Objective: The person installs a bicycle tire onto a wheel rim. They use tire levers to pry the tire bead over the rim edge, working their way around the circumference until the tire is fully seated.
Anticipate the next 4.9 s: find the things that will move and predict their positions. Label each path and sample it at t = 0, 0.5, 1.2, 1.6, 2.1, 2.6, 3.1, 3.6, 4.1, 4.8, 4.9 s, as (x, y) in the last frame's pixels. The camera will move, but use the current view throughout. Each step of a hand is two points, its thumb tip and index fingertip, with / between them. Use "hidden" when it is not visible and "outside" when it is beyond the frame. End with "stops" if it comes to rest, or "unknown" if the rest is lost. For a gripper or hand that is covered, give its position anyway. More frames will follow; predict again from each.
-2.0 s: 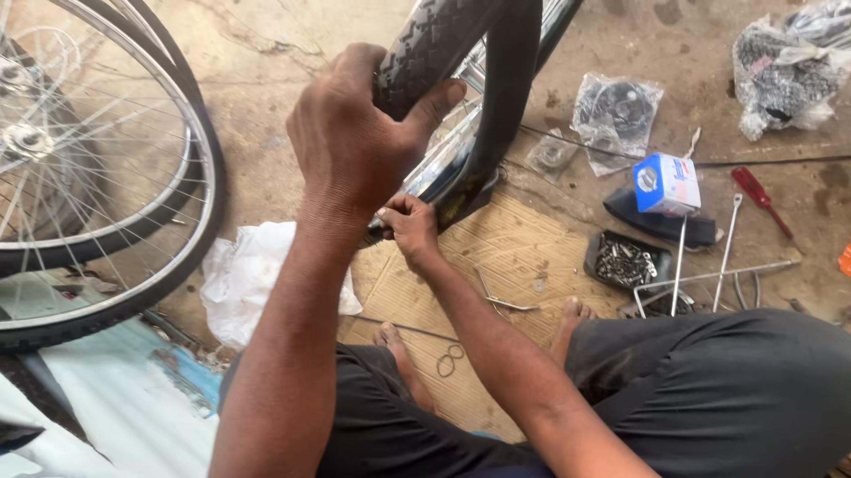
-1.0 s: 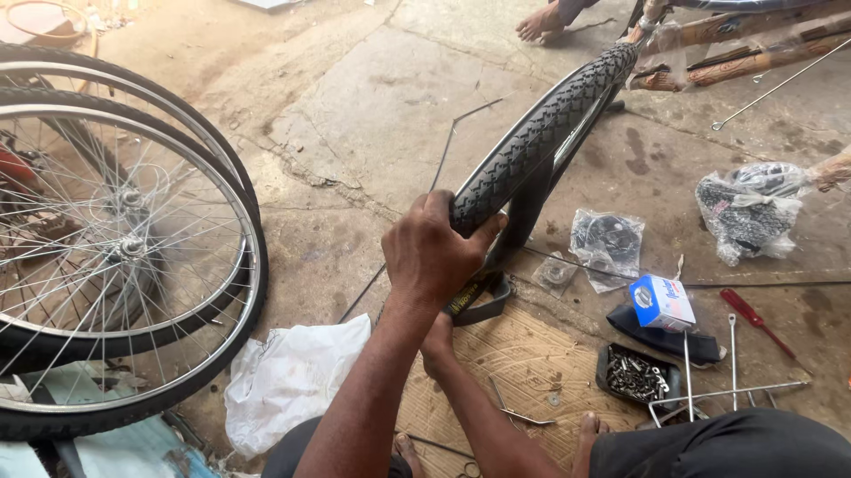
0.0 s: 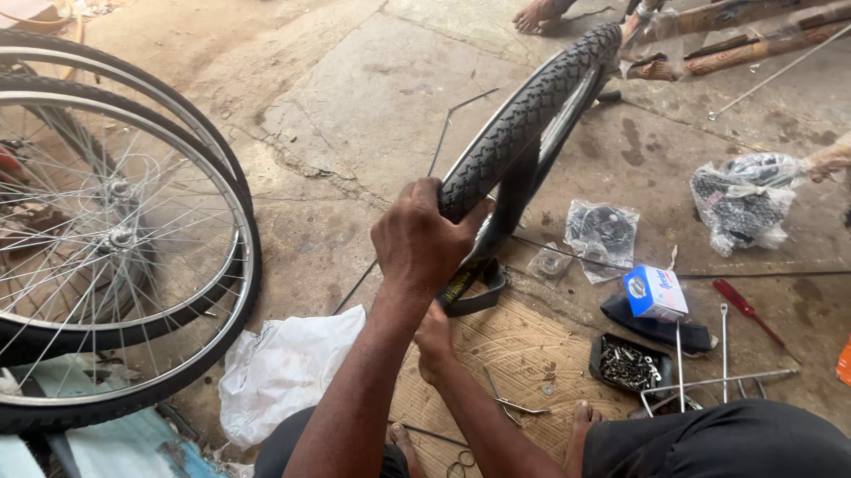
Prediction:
spoked bicycle wheel with black tire: (521, 162) (517, 159) (516, 163) (514, 161) (516, 155) (518, 160) (510, 169) (522, 174) (510, 174) stops
black rubber inner tube: (513, 199) (506, 201) (505, 206) (505, 198) (507, 200) (500, 204) (492, 206) (555, 195) (601, 204) (537, 189) (534, 192)
left hand: (486, 204)/(445, 202) (483, 204)/(440, 203) (482, 201)/(438, 200) (486, 195)/(438, 197) (486, 197)/(438, 194) (484, 197)/(438, 198) (478, 203)/(427, 203) (478, 244)/(430, 237) (496, 209)/(449, 207) (493, 204)/(449, 196) (491, 204)/(451, 195)
right hand: (410, 308)/(412, 298) (412, 307)/(415, 296) (410, 309)/(417, 295) (414, 312)/(414, 300) (410, 312)/(412, 308) (409, 312)/(405, 299) (408, 320)/(406, 308) (411, 288)/(401, 277) (434, 256)/(418, 248) (427, 251)/(418, 245) (426, 247)/(415, 245)

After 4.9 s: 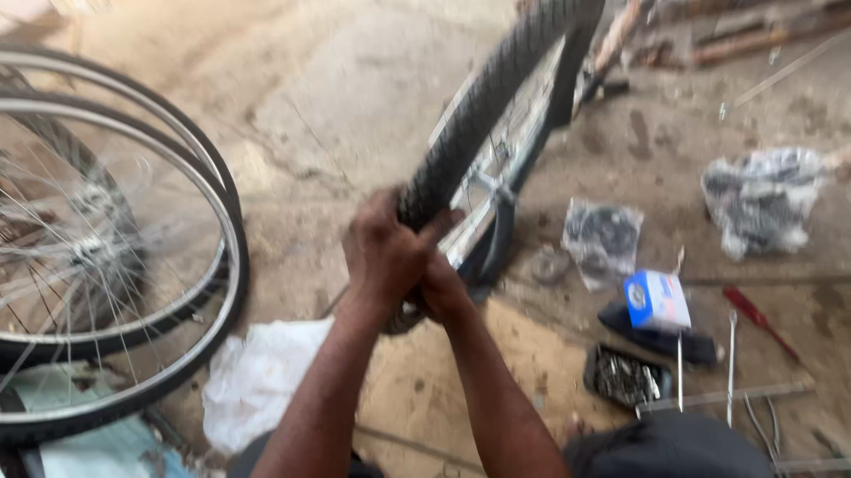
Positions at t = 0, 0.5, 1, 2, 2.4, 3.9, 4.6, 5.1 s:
spoked bicycle wheel with black tire: (487, 183) (484, 188) (491, 188) (497, 183) (499, 182) (490, 228) stops
black rubber inner tube: (519, 193) (519, 195) (526, 189) (531, 182) (531, 182) (562, 259) (545, 271) (546, 286)
left hand: (458, 215)/(419, 204) (448, 227)/(411, 201) (455, 222)/(415, 196) (452, 222)/(416, 198) (452, 223)/(414, 196) (401, 216)/(377, 182) (363, 239)/(340, 198) (354, 238)/(316, 197)
right hand: (405, 253)/(395, 250) (404, 258)/(387, 260) (406, 256)/(392, 249) (403, 255)/(392, 260) (405, 256)/(389, 257) (397, 325)/(408, 307) (405, 311)/(403, 302) (382, 300)/(380, 292)

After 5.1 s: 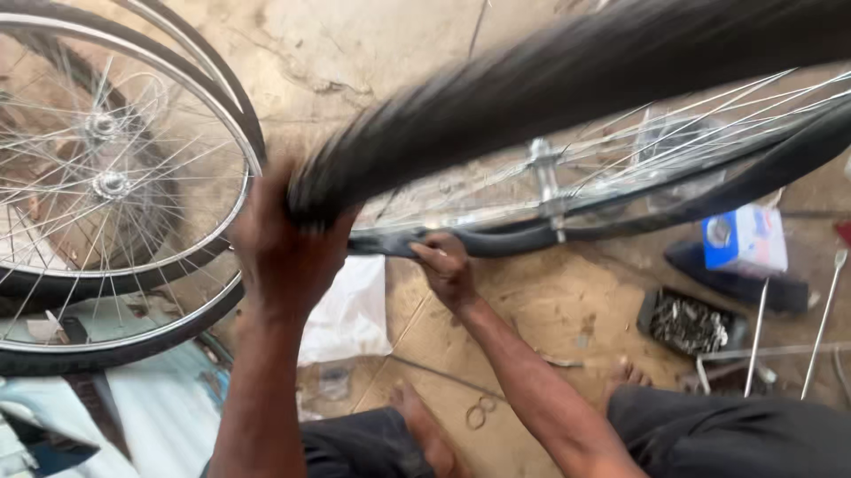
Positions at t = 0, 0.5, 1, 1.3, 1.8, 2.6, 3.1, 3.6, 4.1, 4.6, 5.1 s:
spoked bicycle wheel with black tire: (547, 179) (566, 167) (541, 172) (548, 166) (551, 145) (551, 146) (544, 147) (564, 148) (565, 135) (553, 136) (549, 140)
black rubber inner tube: (612, 228) (607, 233) (604, 233) (611, 226) (609, 201) (621, 188) (614, 185) (590, 217) (583, 202) (562, 221) (557, 208)
left hand: (366, 185)/(308, 137) (366, 198)/(327, 190) (344, 213)/(328, 198) (358, 213)/(334, 192) (371, 226)/(350, 212) (373, 233)/(351, 224) (377, 235)/(356, 225) (390, 219)/(362, 192) (415, 190)/(367, 154) (378, 220)/(359, 203) (371, 229)/(345, 195)
right hand: (416, 239)/(412, 231) (398, 223)/(384, 213) (383, 258)/(362, 229) (360, 254)/(358, 245) (430, 246)/(425, 242) (434, 258)/(433, 240) (455, 258)/(443, 244) (422, 275)/(429, 260) (412, 276)/(415, 260) (422, 258)/(418, 255) (427, 267)/(417, 257)

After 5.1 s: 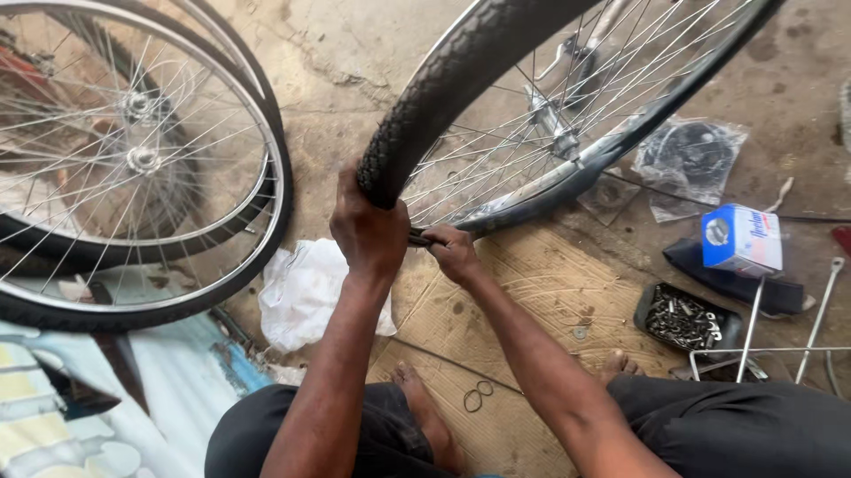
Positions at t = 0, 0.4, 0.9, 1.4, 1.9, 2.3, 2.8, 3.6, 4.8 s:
spoked bicycle wheel with black tire: (552, 126) (557, 127) (555, 140) (554, 128) (543, 130) (553, 108) (573, 122) (555, 149) (536, 126)
left hand: (382, 195)/(360, 161) (389, 186)/(371, 156) (389, 192)/(371, 160) (397, 184)/(378, 170) (428, 198)/(406, 177) (450, 181)/(433, 165) (512, 132)/(473, 89) (542, 106)/(490, 17) (406, 174)/(358, 148)
right hand: (432, 247)/(423, 238) (419, 255)/(420, 246) (462, 244)/(459, 236) (456, 256)/(451, 233) (409, 231)/(413, 203) (422, 271)/(441, 236) (414, 255)/(416, 254) (413, 275)/(421, 263) (439, 234)/(443, 217)

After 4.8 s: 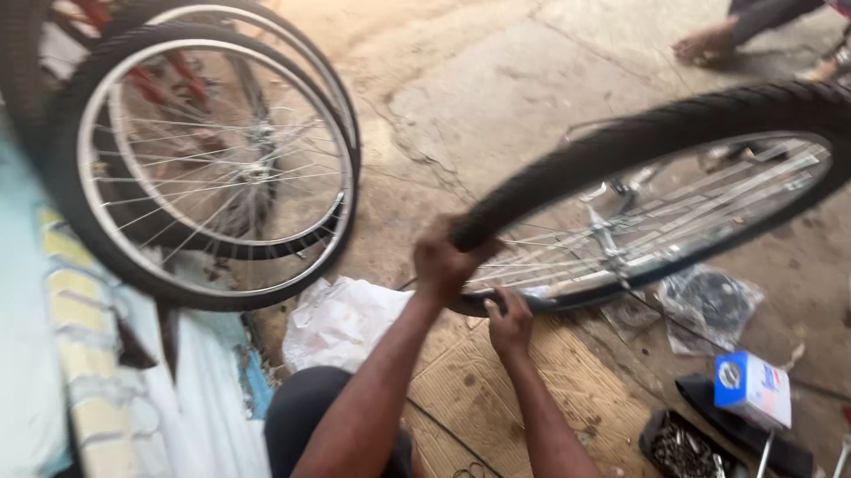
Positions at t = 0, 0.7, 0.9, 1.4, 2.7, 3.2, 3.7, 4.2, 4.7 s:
spoked bicycle wheel with black tire: (609, 236) (597, 260) (597, 258) (611, 245) (638, 223) (614, 242) (619, 256) (618, 264) (612, 246)
black rubber inner tube: (598, 295) (592, 314) (592, 309) (598, 304) (621, 302) (608, 312) (603, 314) (600, 317) (595, 317)
left hand: (503, 243)/(468, 213) (473, 260)/(447, 246) (478, 260)/(451, 248) (500, 251)/(470, 213) (520, 226)/(511, 207) (496, 247)/(487, 229) (487, 268)/(472, 250) (493, 272)/(478, 252) (511, 254)/(490, 252)
right hand: (488, 307)/(495, 293) (487, 342)/(470, 323) (475, 344)/(473, 329) (446, 317)/(444, 313) (491, 270)/(497, 263) (491, 351)/(477, 327) (489, 340)/(477, 324) (476, 337)/(471, 324) (469, 337)/(467, 314)

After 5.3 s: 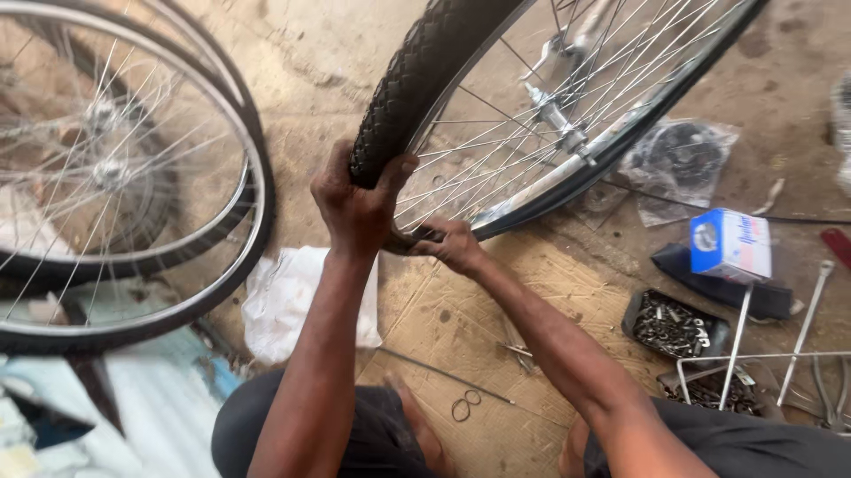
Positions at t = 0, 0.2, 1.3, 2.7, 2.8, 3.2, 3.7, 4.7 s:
spoked bicycle wheel with black tire: (558, 122) (585, 138) (579, 136) (645, 109) (650, 124) (652, 126) (628, 120) (596, 141)
left hand: (416, 157)/(380, 148) (433, 163)/(382, 131) (423, 160)/(399, 131) (438, 137)/(416, 120) (448, 165)/(431, 136) (463, 187)/(445, 146) (474, 145)/(442, 114) (399, 129)/(387, 161)
right hand: (409, 253)/(409, 236) (401, 221)/(391, 212) (635, 113)/(640, 113) (565, 109)/(582, 89) (526, 113)/(544, 74) (515, 118)/(498, 107) (546, 121)/(559, 107) (401, 215)/(396, 205)

